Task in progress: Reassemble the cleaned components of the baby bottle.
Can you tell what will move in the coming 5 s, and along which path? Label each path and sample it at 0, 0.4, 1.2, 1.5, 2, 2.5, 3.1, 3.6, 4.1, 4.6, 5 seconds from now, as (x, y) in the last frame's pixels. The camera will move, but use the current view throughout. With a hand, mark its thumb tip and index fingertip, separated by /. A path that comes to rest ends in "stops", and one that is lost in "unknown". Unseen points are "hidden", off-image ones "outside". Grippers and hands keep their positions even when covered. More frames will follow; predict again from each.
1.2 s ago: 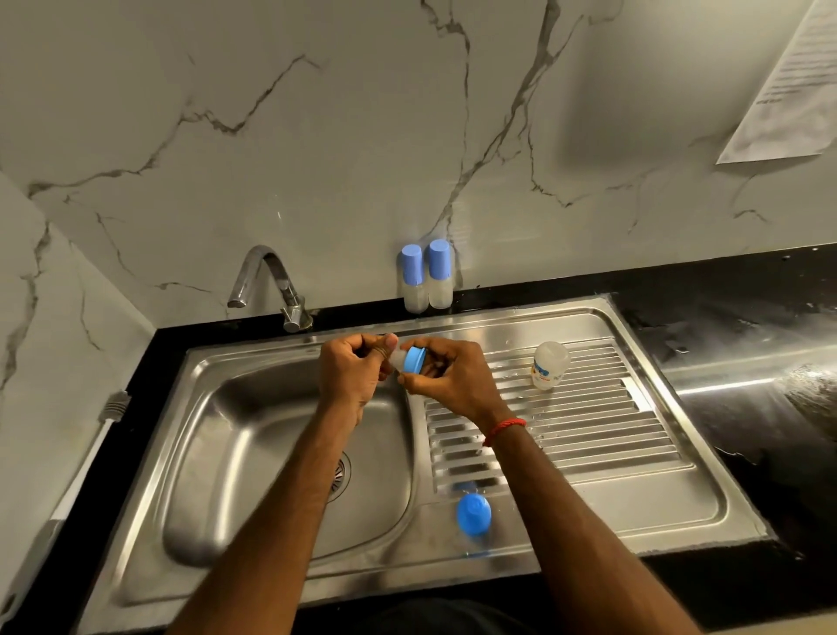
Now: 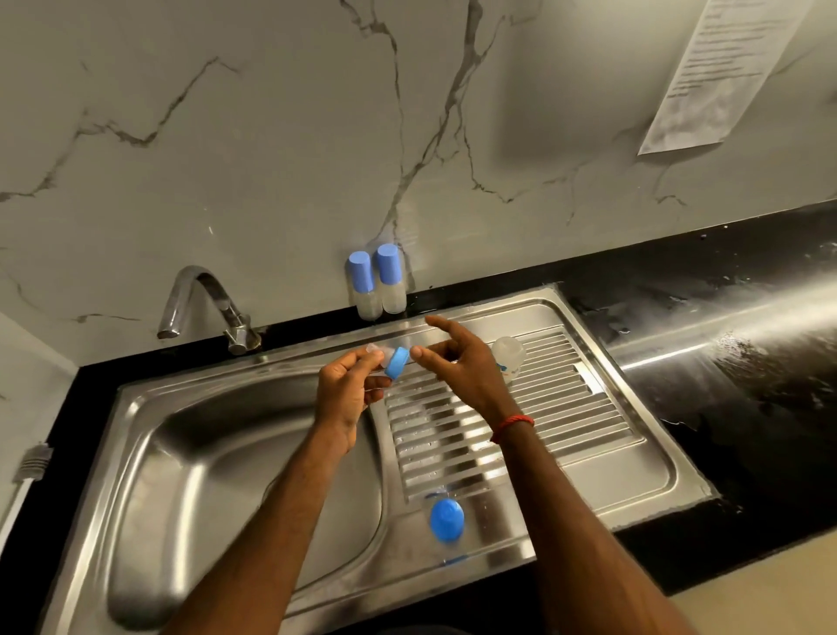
blue collar ring with clear nipple: (394, 361) (397, 353) (368, 358) (340, 372) (313, 380) (310, 376) (322, 388) (311, 389) (299, 394) (292, 371) (323, 383)
clear printed baby bottle body: (506, 355) (477, 346) (411, 327) (377, 362) (347, 376) (344, 376) (359, 398) (350, 401) (338, 403) (335, 387) (322, 435)
left hand: (378, 351)/(384, 351) (381, 345)/(385, 348) (351, 354)/(355, 346) (325, 364)/(334, 362) (307, 378)/(306, 366) (309, 381)/(305, 360) (319, 382)/(316, 370) (315, 389)/(300, 384) (302, 394)/(267, 374) (305, 393)/(313, 377) (318, 404)/(322, 399)
right hand: (414, 350)/(427, 320) (473, 368)/(486, 332) (416, 324)/(421, 300) (386, 377)/(381, 334) (362, 391)/(355, 346) (344, 383)/(362, 333) (386, 349)/(379, 414) (364, 408)/(376, 372) (343, 416)/(357, 374) (339, 400)/(353, 374) (410, 506)/(405, 459)

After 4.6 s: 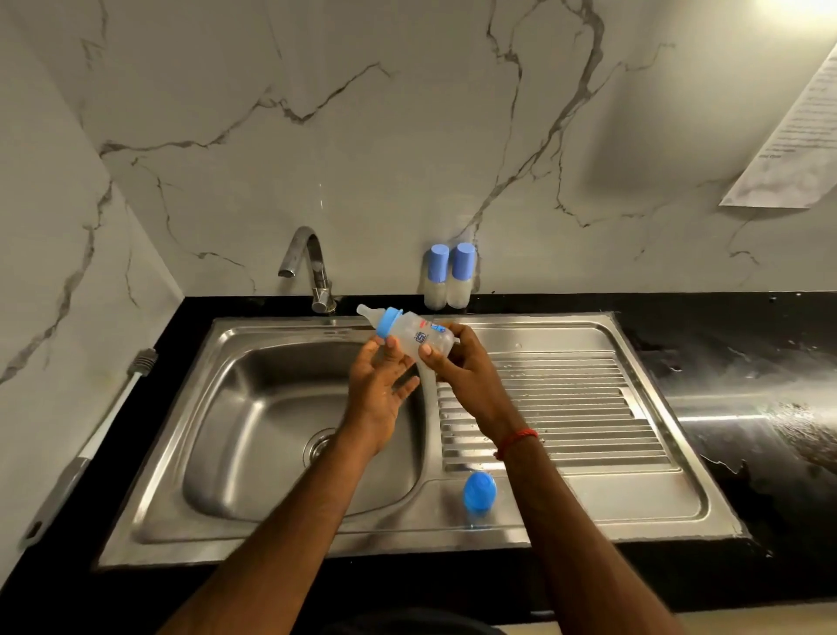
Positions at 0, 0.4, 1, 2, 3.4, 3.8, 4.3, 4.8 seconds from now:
blue collar ring with clear nipple: (385, 321) (403, 339) (429, 363) hidden hidden hidden hidden hidden
clear printed baby bottle body: (424, 336) (400, 378) (402, 386) (406, 368) (423, 336) (473, 313) (483, 293) (480, 288)
bright blue bottle cap: (480, 491) (480, 491) (483, 392) (450, 359) (452, 310) (489, 288) (491, 273) (488, 269)
left hand: (393, 339)/(394, 333) (398, 354)/(398, 354) (427, 380)/(411, 358) (431, 374)/(427, 346) (445, 324)/(431, 310) (438, 293)/(433, 291) (434, 280)/(431, 279) (434, 288)/(430, 285)
right hand: (423, 349)/(432, 336) (453, 466)/(452, 428) (485, 402)/(481, 372) (459, 368)/(453, 336) (441, 312)/(448, 289) (476, 295)/(494, 277) (482, 283)/(493, 259) (482, 288)/(507, 249)

